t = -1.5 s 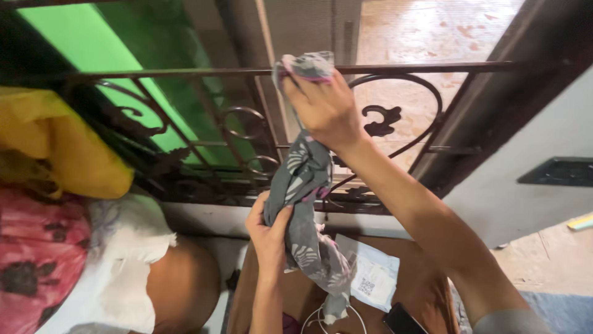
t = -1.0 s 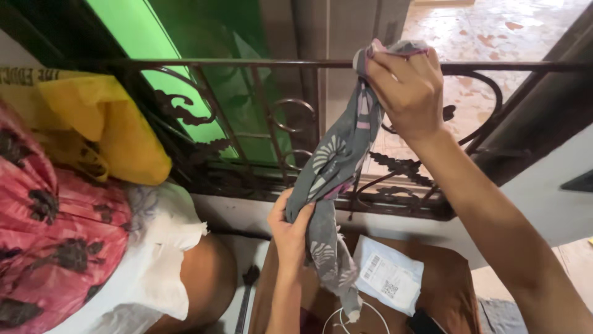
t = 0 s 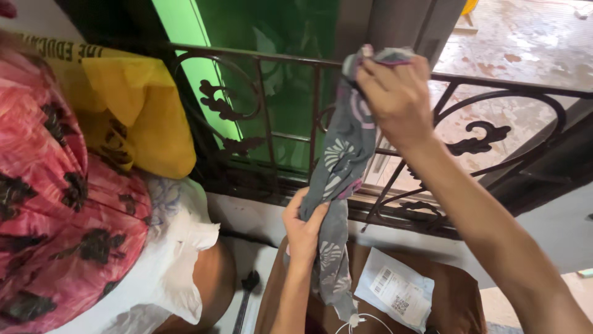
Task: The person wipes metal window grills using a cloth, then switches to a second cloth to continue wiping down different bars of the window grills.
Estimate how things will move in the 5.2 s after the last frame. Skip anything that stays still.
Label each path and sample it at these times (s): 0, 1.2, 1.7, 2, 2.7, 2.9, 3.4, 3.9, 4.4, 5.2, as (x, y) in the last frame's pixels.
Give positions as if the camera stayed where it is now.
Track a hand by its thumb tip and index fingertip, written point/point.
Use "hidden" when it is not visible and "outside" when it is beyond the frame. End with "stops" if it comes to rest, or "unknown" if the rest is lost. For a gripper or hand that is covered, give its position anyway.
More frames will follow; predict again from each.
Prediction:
gray patterned cloth: (335, 181) (342, 195) (334, 204) (340, 208) (351, 209) (355, 209) (352, 211) (346, 215) (346, 217) (357, 214)
left hand: (326, 203)/(320, 189) (339, 214)/(335, 207) (330, 220)/(328, 212) (330, 227)/(328, 220) (341, 224)/(339, 215) (348, 225)/(344, 214) (345, 221)/(342, 214) (347, 222)/(344, 214) (347, 221)/(344, 214) (348, 226)/(345, 218)
right hand: (361, 77)/(359, 65) (362, 109)/(369, 109) (357, 147)/(359, 150) (378, 166)/(375, 155) (389, 165)/(387, 154) (380, 163)/(378, 154) (371, 166)/(370, 157) (353, 171)/(351, 161) (354, 175)/(360, 164) (393, 181)/(393, 161)

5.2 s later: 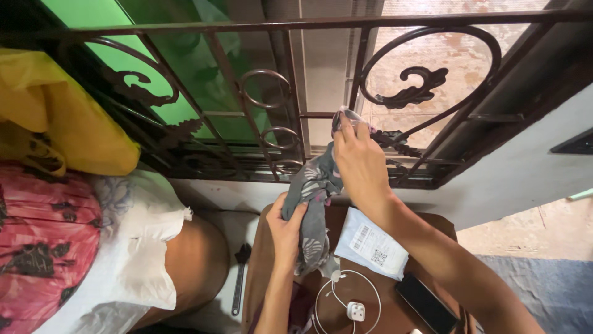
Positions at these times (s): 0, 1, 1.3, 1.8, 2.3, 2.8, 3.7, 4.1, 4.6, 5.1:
gray patterned cloth: (311, 190) (304, 197) (290, 196) (301, 193) (297, 190) (281, 195) (260, 191) (278, 180) (280, 179) (288, 182)
left hand: (305, 203)/(302, 195) (304, 208)/(301, 201) (285, 209)/(282, 203) (299, 204)/(295, 197) (293, 204)/(290, 197) (287, 205)/(284, 197) (270, 207)/(267, 200) (279, 203)/(276, 197) (284, 202)/(280, 196) (286, 203)/(284, 198)
right hand: (344, 152)/(342, 130) (313, 153)/(309, 144) (317, 154)/(307, 141) (320, 149)/(312, 139) (311, 144)/(304, 127) (275, 139)/(264, 111) (254, 126)/(258, 98) (283, 96)/(273, 66) (260, 98)/(253, 81) (300, 108)/(296, 88)

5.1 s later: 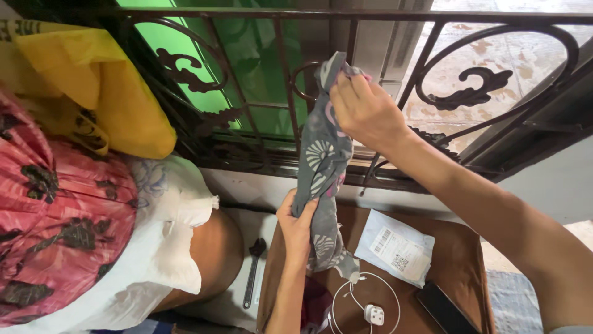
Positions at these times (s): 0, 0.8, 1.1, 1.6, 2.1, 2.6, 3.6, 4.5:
gray patterned cloth: (322, 176) (318, 184) (315, 196) (309, 196) (309, 196) (310, 205) (315, 207) (315, 207)
left hand: (316, 198)/(314, 192) (313, 204)/(311, 199) (311, 210)/(308, 205) (308, 212)/(305, 203) (305, 210)/(302, 201) (306, 210)/(304, 200) (310, 210)/(306, 200) (311, 217)/(309, 210)
right hand: (343, 102)/(341, 82) (345, 122)/(335, 105) (337, 154)/(324, 133) (313, 145)/(306, 130) (338, 155)/(329, 134) (329, 176)/(319, 159) (344, 184)/(336, 167) (338, 184)/(338, 156)

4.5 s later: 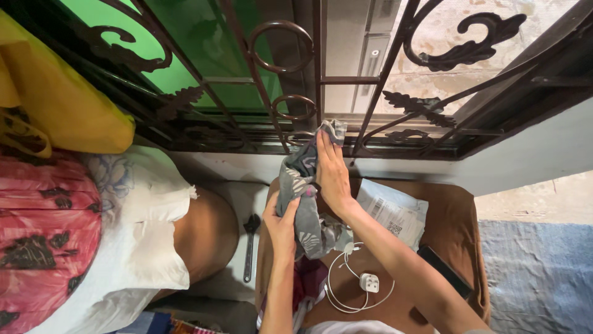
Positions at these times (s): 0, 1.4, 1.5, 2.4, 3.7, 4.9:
gray patterned cloth: (300, 187) (319, 187) (316, 189) (313, 195) (314, 196) (301, 196)
left hand: (297, 198)/(294, 190) (316, 199)/(314, 193) (314, 200)/(311, 193) (310, 205)/(309, 201) (313, 200)/(313, 198) (299, 201)/(297, 198)
right hand: (324, 160)/(322, 130) (339, 164)/(343, 130) (327, 162)/(327, 131) (333, 163)/(338, 144) (323, 156)/(326, 147) (307, 154)/(300, 136)

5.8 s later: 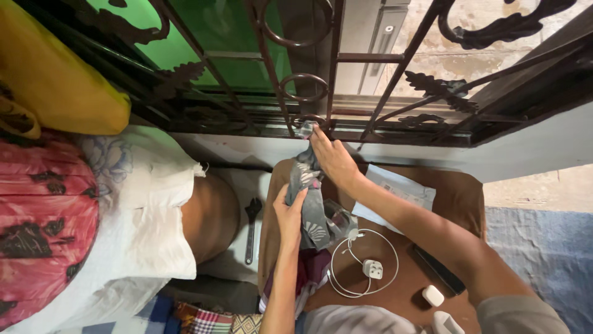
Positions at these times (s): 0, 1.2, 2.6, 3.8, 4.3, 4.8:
gray patterned cloth: (306, 184) (307, 186) (301, 183) (317, 189) (319, 188) (328, 187)
left hand: (305, 188)/(304, 186) (303, 180)/(303, 178) (295, 185)/(291, 174) (312, 195)/(311, 192) (316, 195)/(314, 193) (321, 195)/(319, 193)
right hand: (326, 154)/(314, 133) (321, 161)/(322, 142) (321, 162)/(324, 138) (351, 164)/(353, 140) (342, 163)/(339, 141) (380, 166)/(383, 159)

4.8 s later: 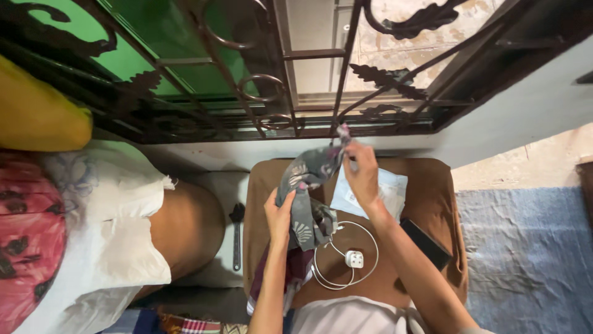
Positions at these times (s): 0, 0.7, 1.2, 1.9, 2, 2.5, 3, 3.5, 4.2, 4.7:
gray patterned cloth: (299, 183) (322, 179) (342, 193) (343, 183) (348, 183) (365, 179) (364, 176) (365, 176) (375, 169) (381, 169)
left hand: (293, 191)/(292, 189) (323, 191)/(318, 192) (347, 203)/(341, 197) (344, 193)/(339, 186) (348, 192)/(342, 185) (361, 187)/(358, 181) (360, 185)/(356, 178) (357, 185)/(354, 180) (363, 181)/(361, 175) (372, 182)/(369, 175)
right hand: (347, 157)/(348, 150) (338, 122)/(344, 122) (384, 130)/(389, 131) (375, 131)/(379, 130) (391, 127)/(395, 126) (414, 111)/(416, 103) (403, 123)/(406, 108) (413, 123)/(419, 114) (446, 113)/(455, 99) (433, 109)/(442, 95)

